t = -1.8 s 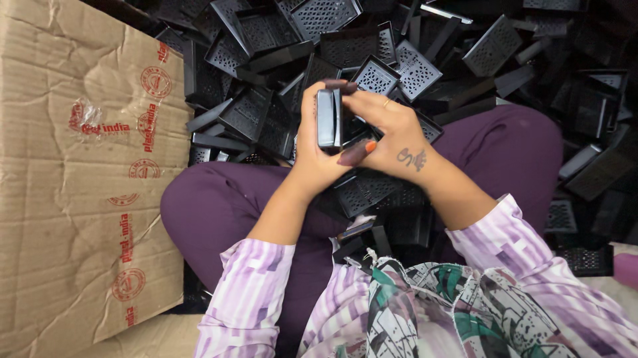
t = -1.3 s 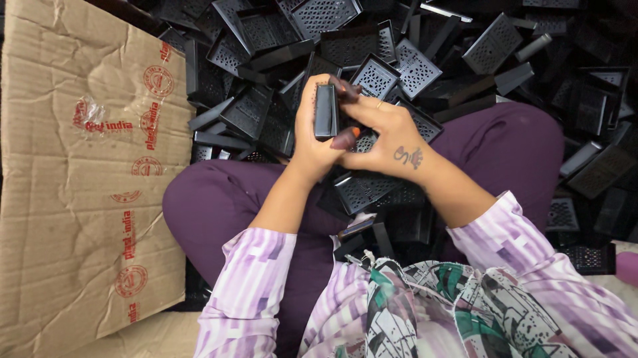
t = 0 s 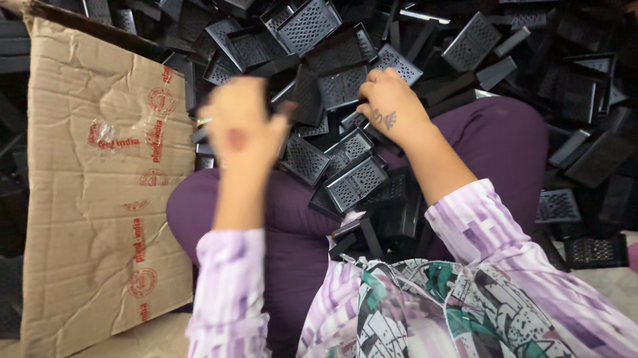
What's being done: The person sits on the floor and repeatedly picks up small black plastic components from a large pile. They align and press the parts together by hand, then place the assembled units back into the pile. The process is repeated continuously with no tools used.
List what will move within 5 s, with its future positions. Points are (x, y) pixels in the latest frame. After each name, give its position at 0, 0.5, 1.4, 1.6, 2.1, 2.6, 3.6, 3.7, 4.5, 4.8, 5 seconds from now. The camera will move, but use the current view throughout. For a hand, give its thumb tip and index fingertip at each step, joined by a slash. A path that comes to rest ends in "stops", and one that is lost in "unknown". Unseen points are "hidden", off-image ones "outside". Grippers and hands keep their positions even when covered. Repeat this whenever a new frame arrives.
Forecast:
black perforated plastic tray: (344, 87) (367, 53) (369, 82) (368, 96) (368, 100) (395, 140) hidden hidden hidden hidden hidden
black perforated plastic lid: (305, 159) (316, 170) (349, 76) (342, 86) (353, 104) (390, 139) hidden hidden hidden hidden hidden
black perforated plastic tray: hidden (387, 129) hidden hidden hidden hidden (379, 140) (373, 138) (379, 82) (367, 83) (364, 90)
black perforated plastic lid: hidden hidden hidden hidden (311, 99) (311, 99) (311, 99) (311, 99) (307, 99) (322, 95) (337, 93)
left hand: (274, 113)/(246, 97) (312, 121)/(294, 95) (359, 116)/(353, 99) (358, 116)/(337, 83) (367, 134)/(360, 88) (383, 161)/(395, 136) unknown
right hand: (358, 111)/(363, 101) (402, 47)/(402, 47) (361, 88)/(348, 79) (370, 93)/(351, 69) (373, 102)/(375, 43) (410, 73)/(396, 108) (362, 116)/(379, 104) (373, 134)/(378, 111) (396, 53)/(355, 55) (361, 105)/(365, 48) (361, 125)/(365, 43)

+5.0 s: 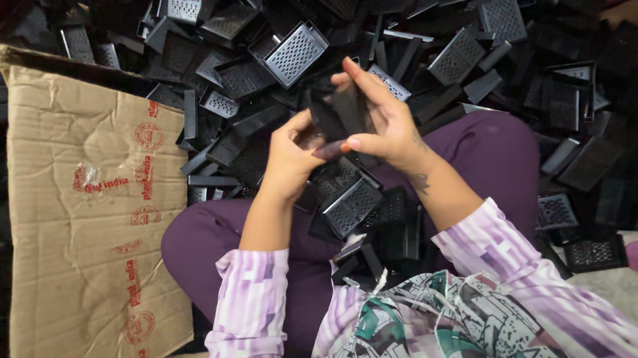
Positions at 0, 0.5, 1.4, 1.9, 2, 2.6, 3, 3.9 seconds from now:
black perforated plastic tray: (352, 111) (360, 115) (360, 125) (364, 109) (366, 109) (372, 106) (380, 103) (370, 124)
black perforated plastic lid: (325, 117) (338, 115) (347, 119) (340, 119) (342, 120) (346, 119) (344, 117) (354, 121)
left hand: (343, 145)/(332, 111) (346, 138)/(346, 108) (347, 143)/(345, 108) (339, 133)/(340, 109) (339, 134)/(340, 108) (344, 137)/(346, 111) (345, 129)/(344, 112) (365, 137)/(364, 116)
right hand: (351, 145)/(350, 64) (361, 145)/(355, 77) (362, 131)/(349, 78) (368, 113)/(363, 62) (372, 112)/(362, 60) (379, 102)/(366, 64) (387, 100)/(382, 60) (380, 107)/(359, 81)

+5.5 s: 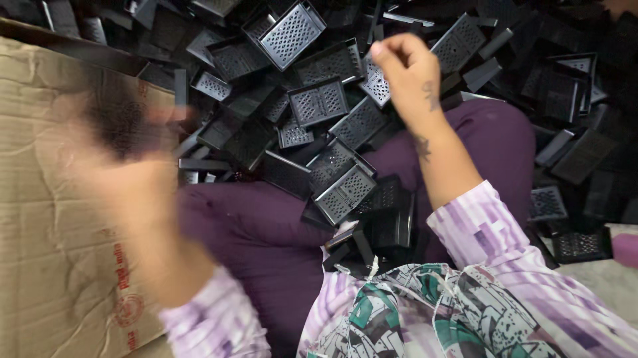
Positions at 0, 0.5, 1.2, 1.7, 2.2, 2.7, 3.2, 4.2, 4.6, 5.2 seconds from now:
black perforated plastic tray: (318, 101) (318, 101) (308, 104) (318, 108) (317, 113) (317, 91) (316, 114) (298, 103) (220, 88) (256, 92)
black perforated plastic tray: (359, 122) (344, 129) (428, 40) (349, 118) hidden hidden hidden hidden hidden hidden
black plastic tray: hidden hidden hidden hidden hidden (539, 99) (548, 50) hidden hidden hidden
left hand: (165, 136)/(112, 102) (108, 154)/(35, 139) (311, 119)/(294, 105) (349, 120)/(320, 83) (312, 129)/(320, 101) (242, 125)/(291, 84) (297, 104)/(317, 89) (315, 56)/(306, 47) (219, 18)/(222, 13) (240, 47)/(256, 40)
right hand: (376, 47)/(374, 50) (362, 148)/(342, 108) (458, 12)/(430, 13) (338, 99)/(341, 91) (408, 65)/(424, 34) (514, 108)/(526, 84) (555, 47)/(571, 34) (478, 102)/(480, 86) outside (462, 80)/(466, 64)

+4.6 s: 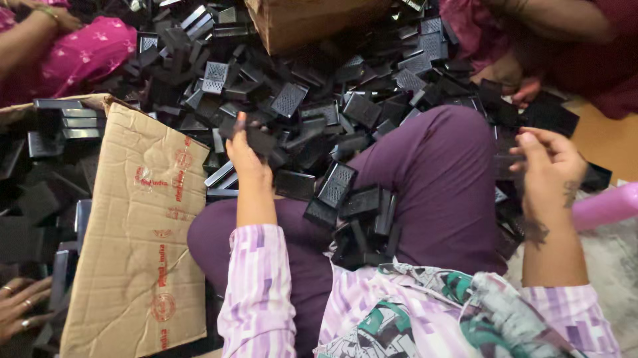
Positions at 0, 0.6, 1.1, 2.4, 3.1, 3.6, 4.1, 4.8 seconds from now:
black perforated plastic tray: (249, 136) (273, 150) (282, 170) (292, 161) (291, 152) (307, 151) (303, 157) (313, 157)
black perforated plastic lid: hidden hidden (350, 85) (310, 162) (309, 149) (322, 147) stops
left hand: (241, 111)/(241, 111) (250, 132)/(261, 129) (263, 156)/(275, 155) (306, 163)/(288, 146) (304, 154)/(284, 135) (325, 167)/(302, 137) (322, 163)/(303, 146) (318, 164)/(304, 165)
right hand: (526, 136)/(524, 130) (399, 131)/(400, 123) (329, 94)/(353, 81) (316, 160)/(302, 141) (324, 170)/(313, 136) (330, 176)/(317, 141) (333, 169)/(320, 128) (333, 165)/(315, 132)

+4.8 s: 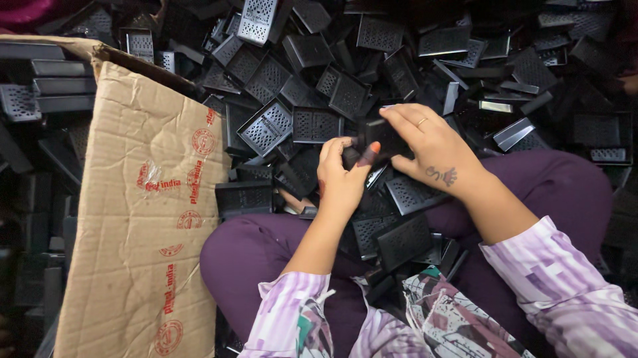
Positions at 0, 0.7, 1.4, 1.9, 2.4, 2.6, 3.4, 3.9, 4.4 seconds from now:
black perforated plastic tray: (371, 139) (385, 117) (385, 119) (14, 211) hidden hidden hidden hidden hidden
black perforated plastic lid: (385, 135) (389, 120) (388, 121) (17, 213) hidden hidden hidden hidden hidden
black perforated plastic tray: hidden (363, 175) (363, 175) (363, 175) (363, 175) (355, 173) (330, 165) (334, 170) (345, 182)
black perforated plastic lid: hidden hidden hidden hidden (379, 117) (375, 123) (418, 118) (365, 200) (361, 183)
left hand: (375, 148)/(355, 142) (367, 141)/(350, 128) (368, 143)/(350, 128) (62, 211)/(21, 202) unknown
right hand: (395, 157)/(385, 111) (403, 119)/(400, 92) (400, 134)/(400, 104) (410, 98)/(413, 81) (377, 147)/(374, 122) (380, 148)/(371, 115) (423, 125)/(423, 84) (356, 196)/(345, 182) (358, 216)/(357, 165)

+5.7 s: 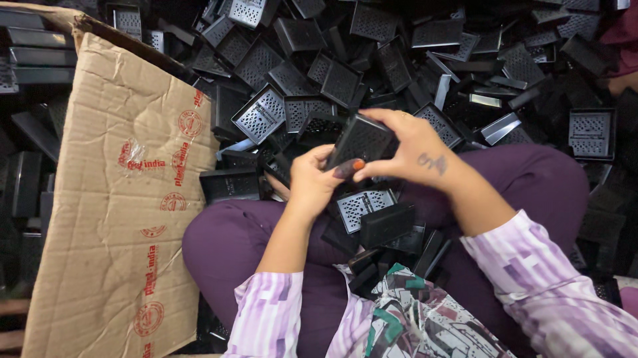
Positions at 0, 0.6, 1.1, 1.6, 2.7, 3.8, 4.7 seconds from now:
black perforated plastic lid: (363, 145) (360, 136) (348, 150) hidden hidden hidden hidden
black perforated plastic tray: hidden hidden hidden hidden (358, 140) (376, 149) (371, 127)
black perforated plastic lid: hidden hidden hidden hidden (378, 140) (399, 148) (375, 128)
left hand: (354, 163)/(348, 150) (351, 162)/(344, 142) (326, 173)/(308, 154) (70, 189)/(19, 206) (360, 157)/(361, 117) (390, 150)/(382, 138) (349, 135)/(351, 126)
right hand: (362, 174)/(368, 122) (370, 134)/(376, 145) (366, 151)/(360, 131) (421, 97)/(424, 78) (379, 170)/(393, 155) (393, 168)/(400, 124) (377, 165)/(385, 158)

